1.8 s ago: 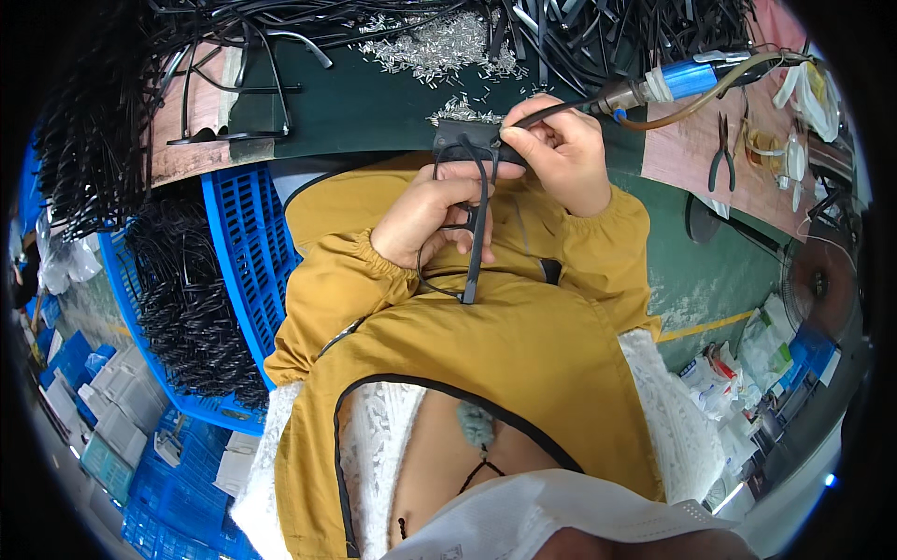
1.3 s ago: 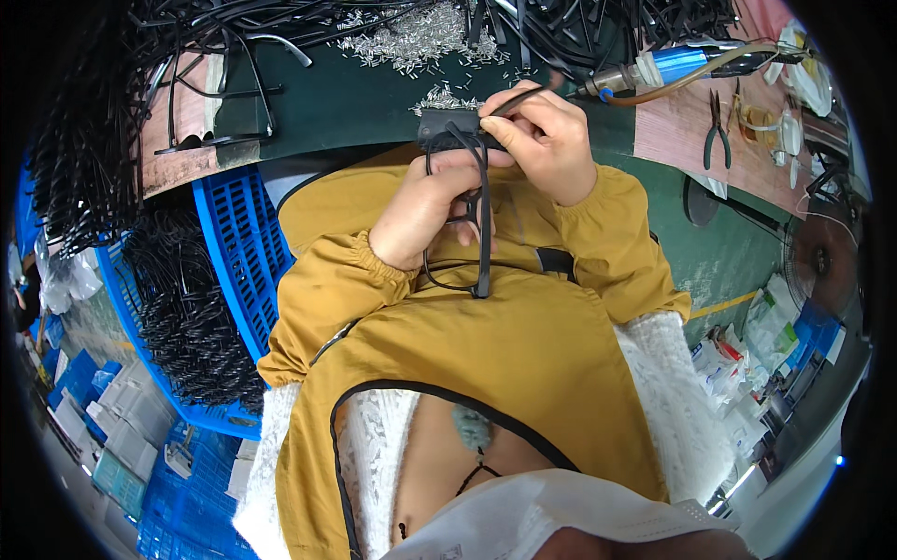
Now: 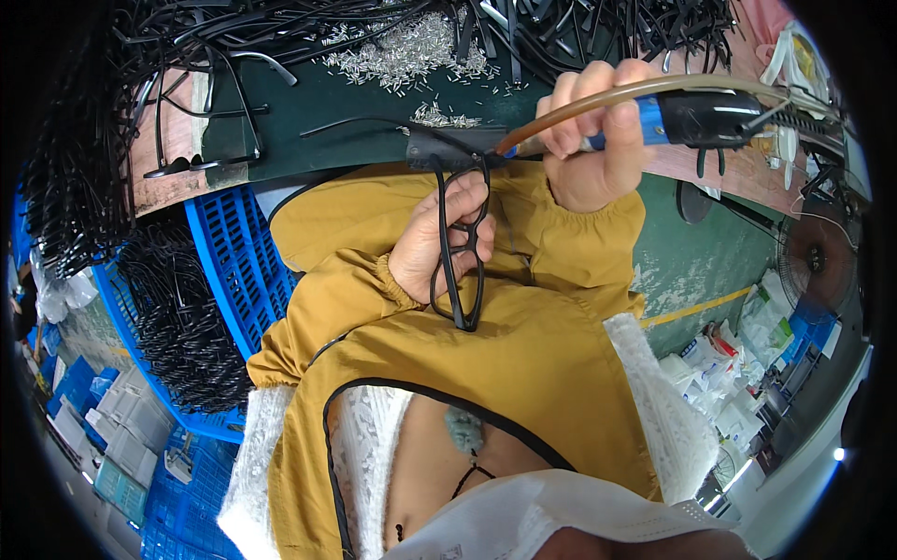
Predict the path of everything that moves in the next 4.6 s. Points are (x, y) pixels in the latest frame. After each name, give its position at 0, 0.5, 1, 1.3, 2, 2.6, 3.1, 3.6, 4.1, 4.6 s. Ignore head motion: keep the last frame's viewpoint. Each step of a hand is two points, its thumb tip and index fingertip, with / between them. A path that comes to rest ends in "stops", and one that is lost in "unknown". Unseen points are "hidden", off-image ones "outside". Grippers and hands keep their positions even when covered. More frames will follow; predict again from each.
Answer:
blue and black electric screwdriver: (648, 120) (619, 119) (639, 63) (641, 58) (625, 62) (604, 52) (687, 85) (664, 61) (690, 85) (690, 85)
black eyeglass frame: (467, 235) (463, 237) (448, 234) (396, 168) (453, 231) (439, 230) (362, 215) (183, 171) hidden hidden
black eyeglass temple arm: (390, 122) (387, 124) (361, 107) (414, 130) (539, 201) (533, 204) (498, 183) hidden hidden hidden
left hand: (474, 180)/(480, 184) (477, 185)/(488, 182) (434, 173)/(481, 171) (425, 174)/(410, 114) (450, 210)/(476, 186) (450, 200)/(465, 190) (383, 201)/(382, 185) (163, 167)/(105, 178) unknown
right hand: (609, 109)/(618, 63) (577, 102)/(600, 80) (629, 35)/(623, 36) (627, 30)/(618, 33) (580, 22)/(578, 6) (557, 9)/(559, 11) (676, 68)/(658, 43) (691, 51)/(653, 21) (601, 23)/(626, 3) (670, 35)/(650, 22)

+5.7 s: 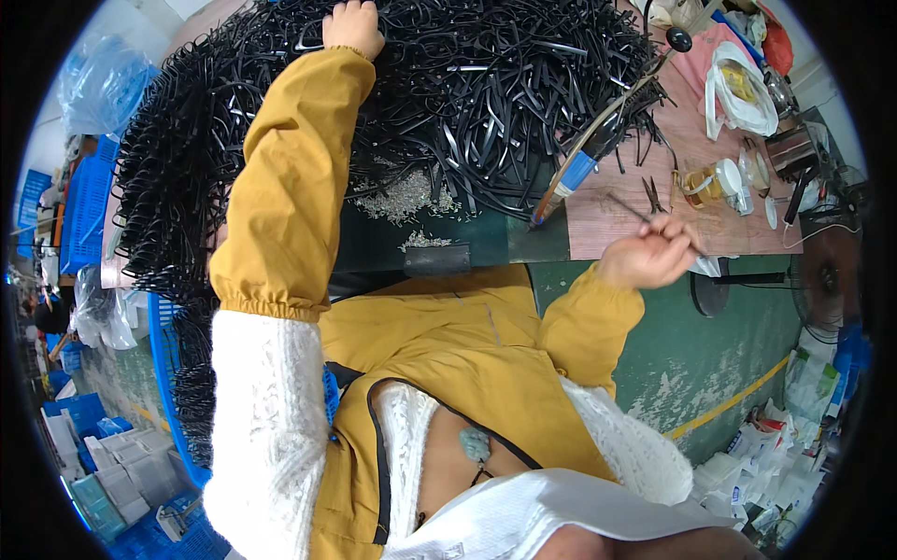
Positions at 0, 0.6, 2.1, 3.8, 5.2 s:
blue and black electric screwdriver: (576, 171) (576, 171) (576, 171) (576, 171) (534, 166)
black eyeglass frame: hidden hidden (423, 304) (431, 312) (403, 280)
black eyeglass temple arm: (648, 221) (485, 228) (489, 222) (427, 360) (439, 378)
black eyeglass temple arm: hidden hidden hidden (482, 222) (357, 234)
left hand: (373, 0)/outside (378, 62)/(374, 55) (454, 312)/(423, 277) (430, 282)/(465, 292) (394, 247)/(404, 224)
right hand: (687, 234)/(680, 227) (477, 228)/(469, 227) (452, 238)/(454, 229) (451, 238)/(449, 231) (565, 123)/(524, 118)

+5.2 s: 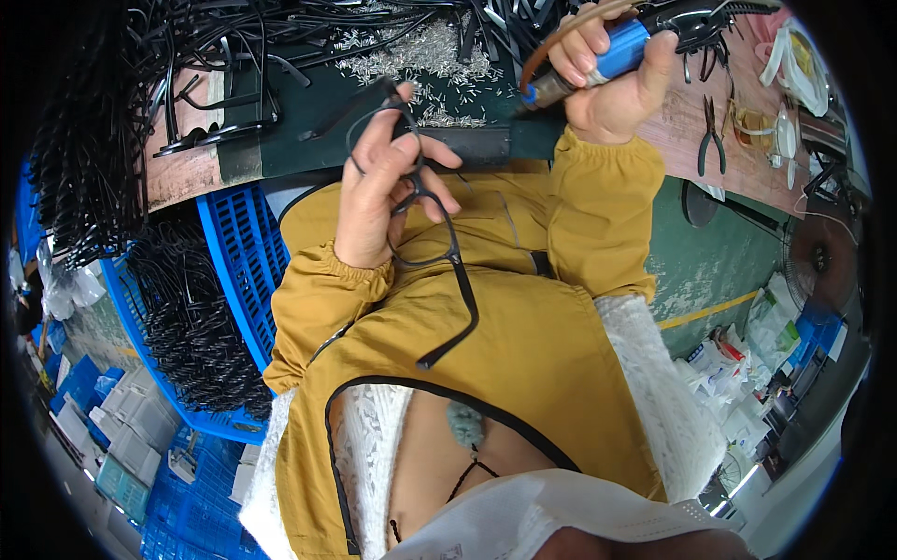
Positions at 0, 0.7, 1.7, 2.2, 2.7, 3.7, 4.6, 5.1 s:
blue and black electric screwdriver: (621, 48) (614, 116) (613, 47) (577, 60) (621, 105) (670, 78) stops
black eyeglass frame: (413, 179) (466, 234) (413, 186) (430, 230) (424, 223) (150, 221) hidden hidden
black eyeglass temple arm: (472, 322) (349, 281) (472, 292) (480, 344) (508, 286) hidden hidden hidden
black eyeglass temple arm: (341, 115) (398, 119) (537, 189) (524, 204) (517, 185) hidden hidden hidden
left hand: (405, 134)/(410, 95) (472, 178)/(489, 175) (448, 167)/(449, 147) (454, 202)/(461, 196) (417, 194)/(424, 190) (172, 211)/(115, 184) outside outside
right hand: (688, 18)/outside (608, 102)/(594, 75) (623, 23)/(590, 18) (561, 38)/(536, 49) (627, 91)/(588, 68) (638, 31)/(636, 12) (684, 56)/(696, 41) (678, 44)/(665, 24)

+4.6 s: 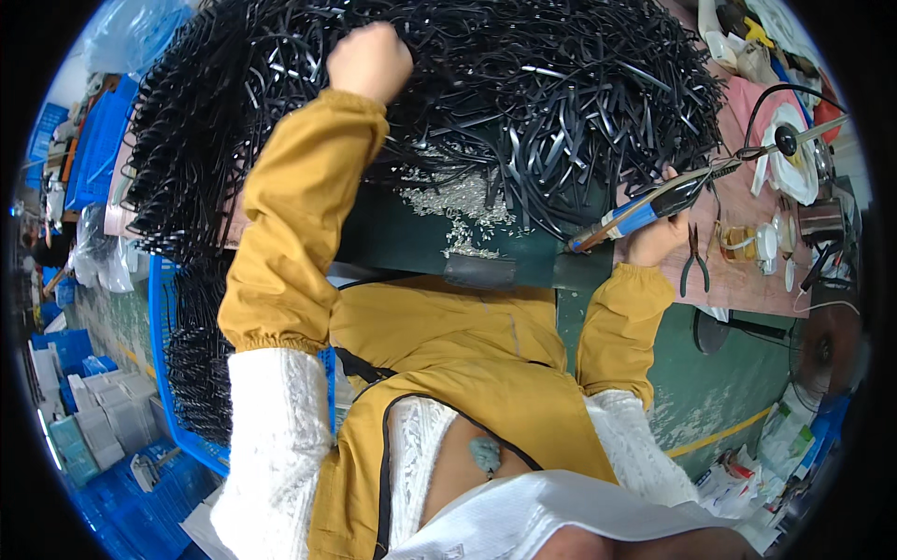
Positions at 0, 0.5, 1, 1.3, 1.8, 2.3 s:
black eyeglass frame: hidden hidden (413, 139) (442, 232) (432, 238) (446, 306)
black eyeglass temple arm: hidden hidden (625, 293) (578, 279) (555, 272) (532, 234)
left hand: (403, 35)/(379, 42) (472, 11)/(464, 9) (386, 157)/(400, 167) (424, 224)/(457, 221) (415, 216)/(426, 186) (474, 316)/(446, 281)
right hand: (668, 191)/(679, 175) (658, 182)/(650, 165) (664, 309)/(644, 295) (569, 269)/(550, 266) (537, 258)/(526, 253) (496, 241)/(494, 233)

